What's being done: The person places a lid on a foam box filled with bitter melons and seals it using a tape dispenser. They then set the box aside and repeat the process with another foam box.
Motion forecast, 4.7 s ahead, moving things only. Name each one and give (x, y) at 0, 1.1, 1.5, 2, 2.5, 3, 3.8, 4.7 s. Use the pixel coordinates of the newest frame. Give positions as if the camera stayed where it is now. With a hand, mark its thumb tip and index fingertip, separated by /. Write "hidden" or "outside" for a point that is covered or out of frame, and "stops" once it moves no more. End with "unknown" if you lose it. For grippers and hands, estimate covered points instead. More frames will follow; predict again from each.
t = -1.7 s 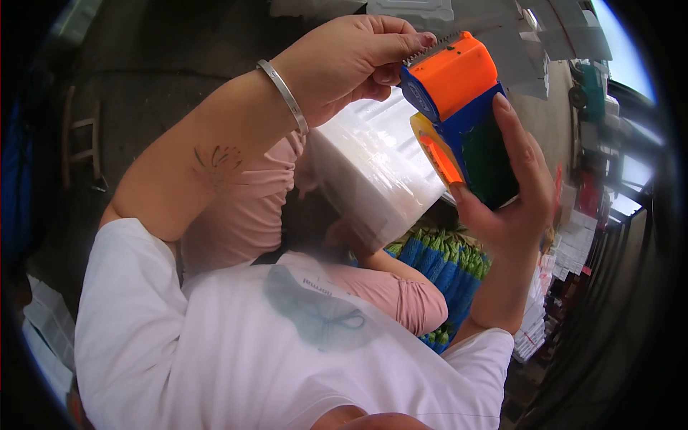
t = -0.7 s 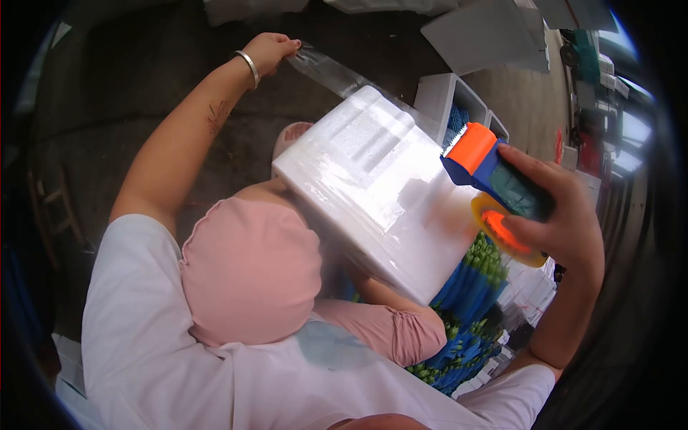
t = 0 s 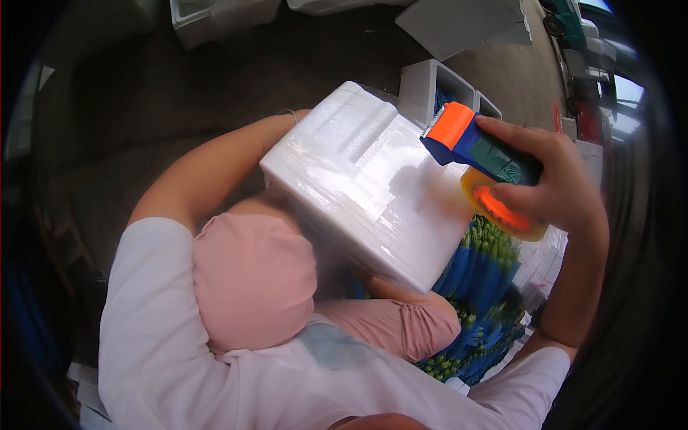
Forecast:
orange and blue tape dispenser: (484, 163) (491, 254) (420, 203) (375, 163) (398, 232) (405, 231) (419, 133) (369, 164)
white foam box with taped lid: (368, 185) (377, 201) (426, 262) (311, 176) (318, 175) (321, 174) (381, 190) (261, 131)
left hand: (338, 92)/(333, 107) (342, 77)/(326, 82) (389, 134)/(367, 78) (247, 110)/(238, 76) (243, 108)/(237, 72) (241, 107)/(237, 72) (282, 37)/outside (169, 95)/(156, 69)
right hand: (499, 189)/(489, 126) (490, 276)/(501, 239) (417, 222)/(422, 176) (373, 184)/(377, 134) (400, 252)/(406, 226) (406, 252)/(413, 225) (440, 120)/(417, 54) (361, 188)/(378, 160)

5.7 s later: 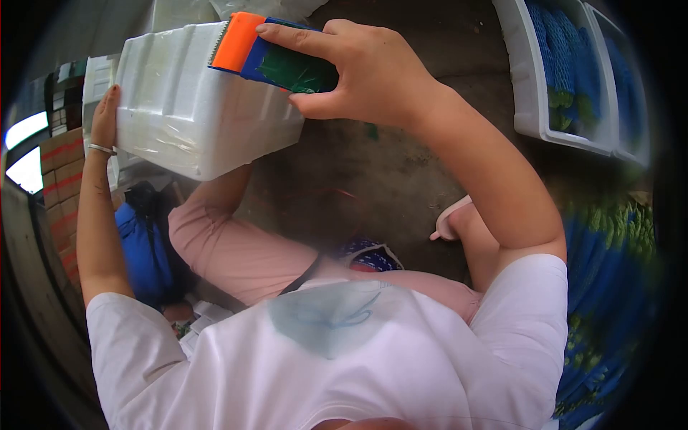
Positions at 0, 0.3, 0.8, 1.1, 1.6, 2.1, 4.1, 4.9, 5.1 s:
orange and blue tape dispenser: (274, 59) (290, 67) (334, 84) (330, 83) (334, 90) (418, 36) hidden outside outside
white foam box with taped lid: (204, 102) (204, 112) (202, 114) (199, 125) (208, 124) (290, 83) (130, 41) (130, 46) (137, 42)
left hand: (110, 90)/(119, 86) (109, 92)/(117, 89) (105, 100)/(118, 98) (105, 105)/(119, 103) (108, 108)/(119, 102) (160, 66)/(164, 56) (72, 96)/(63, 93) (125, 38)/(106, 32) (124, 30)/(108, 24)
right hand: (305, 97)/(272, 40) (326, 101)/(290, 47) (355, 108)/(332, 76) (350, 102)/(331, 76) (316, 85)/(330, 82) outside unknown

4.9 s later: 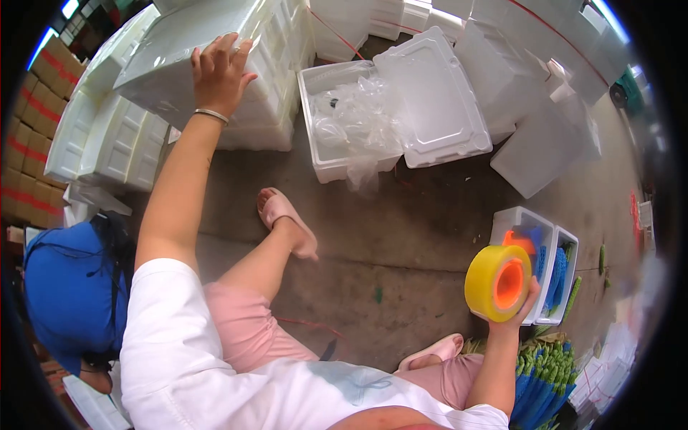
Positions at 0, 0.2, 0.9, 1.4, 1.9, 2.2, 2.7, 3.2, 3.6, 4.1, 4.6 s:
orange and blue tape dispenser: (503, 274) (517, 291) (535, 359) (537, 366) (532, 347) (536, 328) (538, 317) (541, 334) (552, 366) (504, 313) (501, 309)
white foam box with taped lid: (210, 59) (216, 61) (234, 77) stops
white foam box of bitter melons: (521, 239) (521, 239) (521, 239) (516, 284) (438, 289) (438, 289) (438, 289) (438, 289) (438, 289) (431, 290) (433, 285)
white foam lid: (541, 148) (541, 148) (541, 148) (541, 148) (541, 148) (541, 148) (550, 186) (581, 218) (482, 291) (459, 304) (454, 293)
left hand: (252, 74)/(253, 42) (249, 54)/(249, 25) (487, 282)/(503, 281) (471, 288)/(477, 282) (481, 271)/(476, 266) (523, 154)/(517, 140) (511, 155)/(511, 143) (539, 187)/(540, 171) (440, 308)/(460, 307) (390, 268)/(378, 254) (391, 273)/(382, 261)
right hand: (535, 276)/(518, 264) (547, 296)/(533, 281) (529, 381)/(551, 351) (530, 385)/(549, 361) (526, 369)/(546, 337) (535, 347)/(546, 319) (552, 324)/(546, 315) (553, 350)/(551, 328) (558, 387)/(562, 365) (518, 317)/(512, 308) (517, 313)/(509, 305)

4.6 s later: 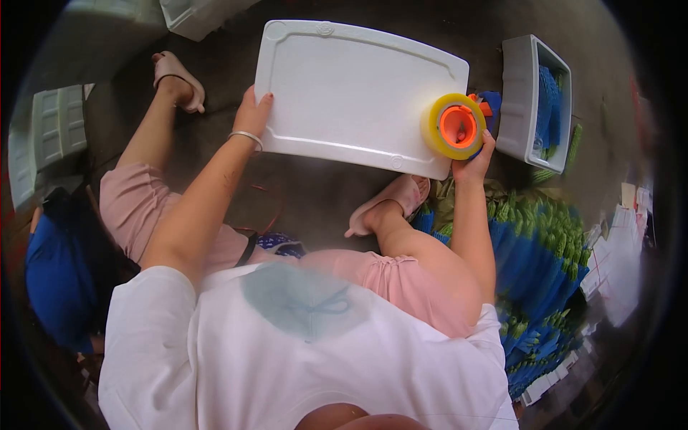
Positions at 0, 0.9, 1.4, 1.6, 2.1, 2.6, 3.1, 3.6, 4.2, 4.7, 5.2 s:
orange and blue tape dispenser: (460, 124) (470, 132) (447, 133) (437, 133) (419, 106) (273, 70) (246, 68) (293, 72) (292, 71) (478, 149) (451, 138)
white foam box of bitter melons: (360, 105) (343, 102) (306, 89) (310, 93) (335, 108) (355, 109) (355, 109) (355, 109) (328, 102) (346, 104) (333, 108)
white foam lid: (360, 97) (361, 102) (313, 87) (318, 90) (335, 102) (359, 109) (359, 109) (359, 109) (325, 100) (346, 98) (333, 104)
left hand: (270, 94)/(262, 86) (255, 89)/(254, 84) (242, 82)/(239, 76) (241, 83)/(240, 76) (259, 85)/(254, 75) (211, 58)/(237, 62) (202, 54)/(212, 58) (262, 72)/(266, 80) (253, 45)/(271, 58) (259, 42)/(260, 54) (233, 40)/(234, 50)
right hand: (487, 130)/(473, 119) (495, 142)/(478, 127) (470, 146)/(460, 123) (454, 151)/(449, 132) (423, 126)/(441, 85) (296, 103)/(269, 40) (275, 100)/(236, 49) (314, 96)/(287, 59) (317, 94)/(286, 59) (495, 178)/(479, 141) (464, 164)/(452, 125)

